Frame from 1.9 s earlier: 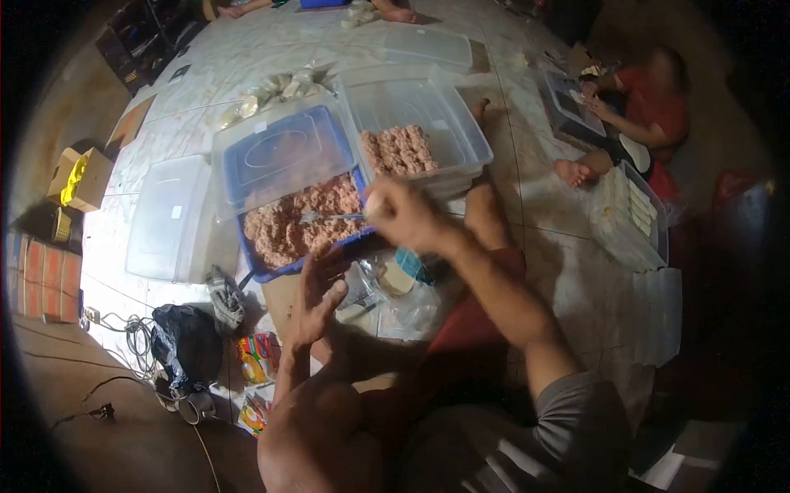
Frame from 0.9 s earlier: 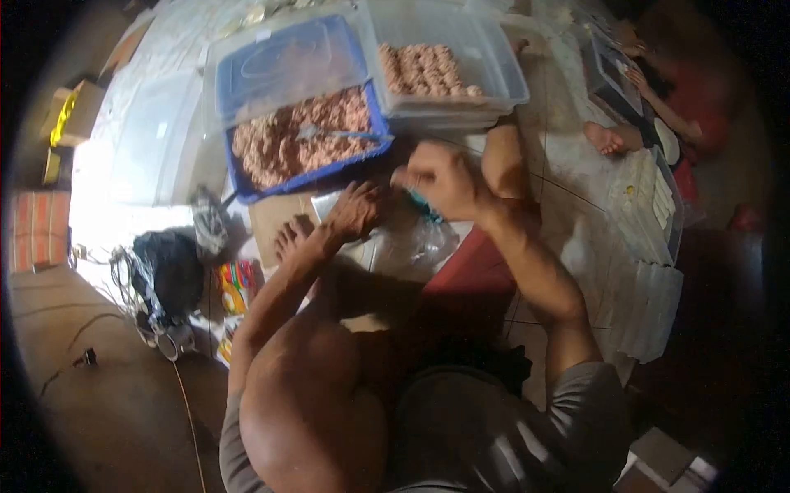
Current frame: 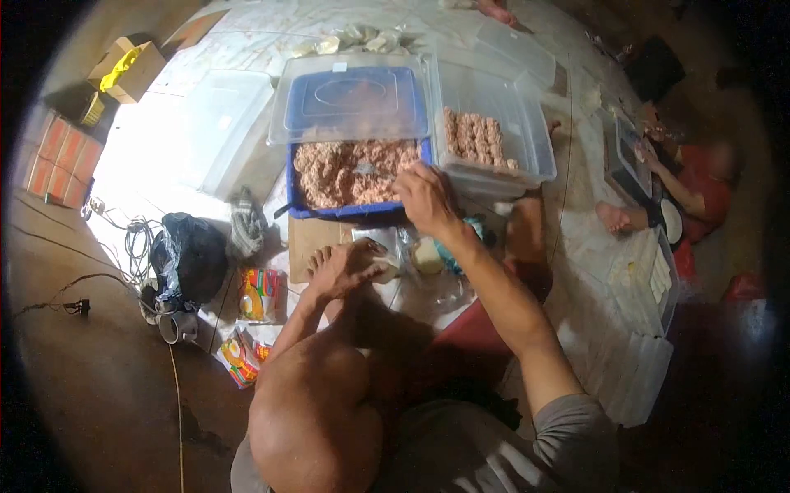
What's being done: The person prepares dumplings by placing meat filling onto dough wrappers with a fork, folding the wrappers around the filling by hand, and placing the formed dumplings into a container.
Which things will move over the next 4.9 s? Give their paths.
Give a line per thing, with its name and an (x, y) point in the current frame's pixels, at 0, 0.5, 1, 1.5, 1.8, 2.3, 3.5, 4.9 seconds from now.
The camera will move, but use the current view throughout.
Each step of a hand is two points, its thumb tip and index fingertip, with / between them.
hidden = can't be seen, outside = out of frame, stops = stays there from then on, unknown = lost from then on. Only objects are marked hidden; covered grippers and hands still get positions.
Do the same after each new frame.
metal fork: (383, 171) (358, 143) (360, 158) (362, 172) (410, 164) (402, 183) (382, 226) (395, 212)
round dough wrapper / dumpling: (384, 270) (381, 269) (373, 270) (385, 275) (394, 278) (371, 257) (360, 207) (368, 208)
left hand: (379, 267)/(377, 246) (373, 268)/(379, 254) (366, 268)/(337, 248) (390, 283)/(398, 263) (401, 280)/(408, 282) (350, 242)/(362, 234) (314, 176)/(367, 171) (325, 161)/(385, 190)
right hand: (393, 196)/(395, 188) (371, 139)/(372, 140) (366, 144)/(362, 146) (359, 169)/(360, 176) (419, 164)/(421, 160) (422, 176)/(417, 173) (411, 242)/(401, 232) (431, 211)/(422, 208)

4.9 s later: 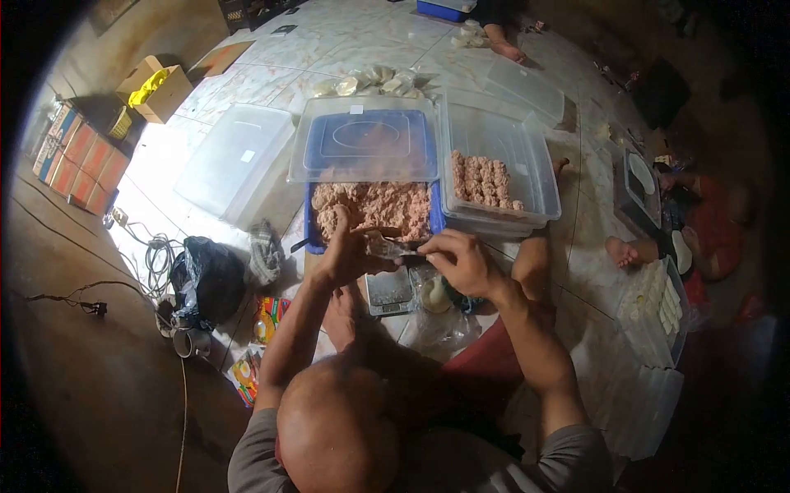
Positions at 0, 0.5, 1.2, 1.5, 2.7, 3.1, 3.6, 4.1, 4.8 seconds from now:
metal fork: (404, 251) (405, 257) (417, 277) (432, 286) (437, 271) (421, 291) (425, 292) (426, 279) (426, 283)
round dough wrapper / dumpling: (378, 248) (387, 261) (391, 266) (415, 278) (380, 253) (381, 253) (382, 250) (395, 253) (397, 264)
left hand: (339, 203)/(394, 231) (342, 221)/(401, 239) (346, 231)/(394, 250) (375, 229)/(416, 254) (397, 260)/(387, 243) (405, 273)/(395, 239) (397, 267)/(384, 227) (416, 277)/(401, 252) (404, 272)/(399, 253)
right hand: (434, 252)/(426, 250) (436, 254)/(426, 254) (440, 284)/(436, 280) (423, 283)/(426, 277) (443, 288)/(438, 285) (426, 310)/(415, 309) (433, 311)/(428, 316) (434, 297)/(432, 295) (449, 298)/(445, 293)

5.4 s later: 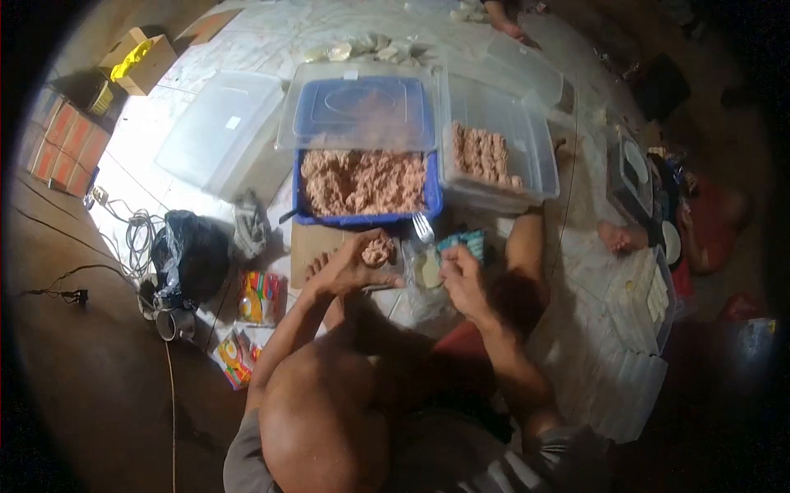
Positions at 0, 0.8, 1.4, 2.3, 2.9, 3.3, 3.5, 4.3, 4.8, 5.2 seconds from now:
metal fork: (428, 239) (422, 253) (424, 252) (411, 254) (425, 245) (382, 200) (386, 193) (401, 191) (384, 189) (378, 192)
round dough wrapper / dumpling: (377, 251) (387, 242) (392, 237) (386, 236) (377, 242) (430, 220) (453, 210) (525, 181) stops
left hand: (398, 281)/(383, 240) (402, 255)/(395, 227) (399, 255)/(397, 229) (407, 249)/(394, 229) (404, 258)/(393, 240) (395, 238)/(391, 221) (397, 222)/(406, 198) (423, 283)/(425, 274) (422, 280)/(418, 269) (416, 274)/(414, 270)
right hand: (440, 259)/(440, 256) (455, 274)/(447, 263) (456, 268)/(451, 264) (436, 269)/(433, 264) (449, 267)/(447, 264) (412, 222)/(410, 206) (409, 221)/(417, 199) (513, 154)/(518, 159) (398, 189)/(398, 190) (392, 171)/(391, 164)

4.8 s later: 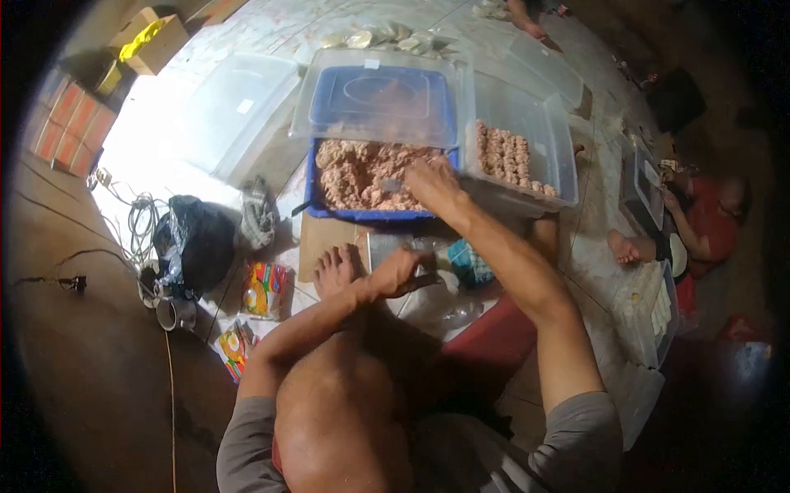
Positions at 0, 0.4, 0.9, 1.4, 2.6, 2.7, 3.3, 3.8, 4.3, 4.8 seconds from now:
metal fork: (402, 185) (396, 188) (387, 192) (407, 188) (449, 201) (435, 204) (416, 248) (433, 245) (428, 249) (432, 254)
round dough wrapper / dumpling: hidden (422, 270) (410, 273) (405, 262) (361, 242) (358, 248) (368, 235) (394, 249) (387, 264) (390, 237)
left hand: (437, 282)/(433, 270) (432, 276)/(430, 271) (419, 265)/(416, 257) (410, 253)/(405, 248) (336, 208)/(368, 221) (334, 214)/(370, 225) (321, 207)/(369, 212) (371, 204)/(406, 226) (395, 273)/(400, 242) (418, 252)/(398, 234)
right hand: (418, 185)/(417, 187) (413, 167)/(412, 160) (398, 178)/(397, 183) (423, 192)/(418, 195) (460, 211)/(457, 211) (451, 211)/(446, 208) (438, 262)/(427, 249) (461, 249)/(453, 245) (422, 257)/(416, 250) (449, 267)/(448, 260)

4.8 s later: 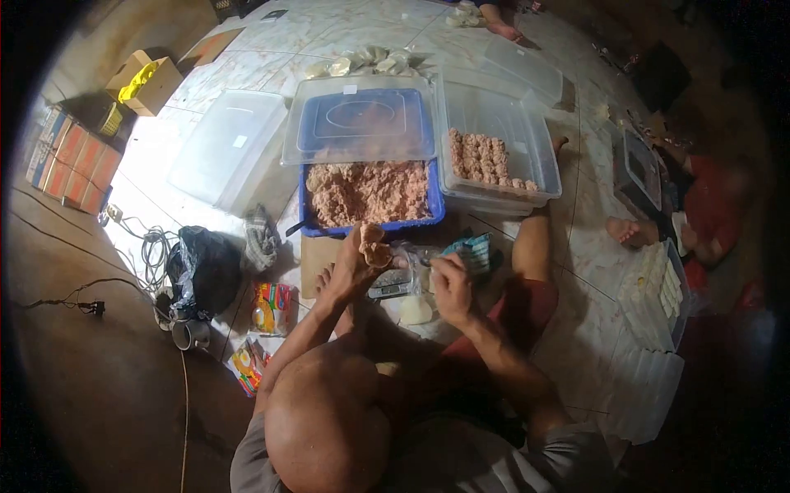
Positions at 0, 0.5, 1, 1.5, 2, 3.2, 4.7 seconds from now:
metal fork: (417, 259) (408, 258) (422, 225) (408, 260) (415, 260) (416, 247) (413, 256)
round dough wrapper / dumpling: (373, 246) (372, 240) (357, 236) (374, 240) (371, 238) (379, 245) (385, 246)
left hand: (400, 258)/(381, 243) (387, 244)/(376, 231) (392, 247)/(373, 224) (404, 257)/(390, 234) (399, 252)/(374, 228) (390, 265)/(380, 241) (408, 263)/(396, 238)
right hand: (434, 270)/(432, 263) (420, 274)/(416, 273) (427, 239)/(422, 237) (418, 275)/(410, 270) (422, 279)/(419, 274) (432, 265)/(431, 260) (427, 268)/(428, 267)

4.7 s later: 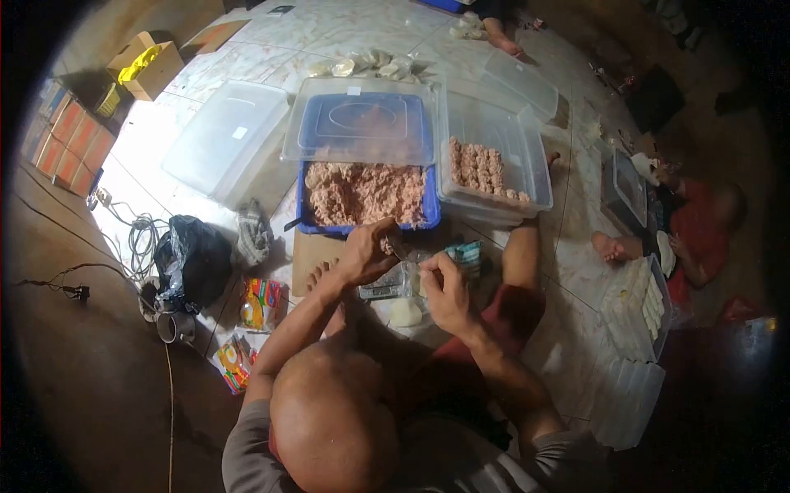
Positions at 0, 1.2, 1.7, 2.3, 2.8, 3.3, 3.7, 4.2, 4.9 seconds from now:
metal fork: (407, 259) (421, 203) (421, 203) (421, 203) (408, 166) (395, 208) (393, 214) (416, 210) (384, 230)
round dough wrapper / dumpling: (388, 245) (470, 213) (537, 198) stops
round dough wrapper: (405, 313) (405, 313) (405, 313) (424, 295) (379, 284) (366, 274) (359, 267) (352, 228) (361, 213)
left hand: (405, 264)/(395, 239) (419, 261)/(410, 211) (419, 303)/(418, 284) (424, 311)/(421, 290) (381, 286)/(365, 264) (366, 280)/(350, 259) (359, 266)/(357, 252) (348, 221)/(349, 214) (312, 188)/(370, 184)
right hand: (426, 269)/(427, 268) (463, 219)/(469, 205) (534, 198)/(530, 196) (421, 188)/(424, 189) (404, 179)/(408, 179) (407, 206)/(404, 208) (402, 211)/(403, 212) (427, 210)/(427, 212) (398, 248)/(392, 227)

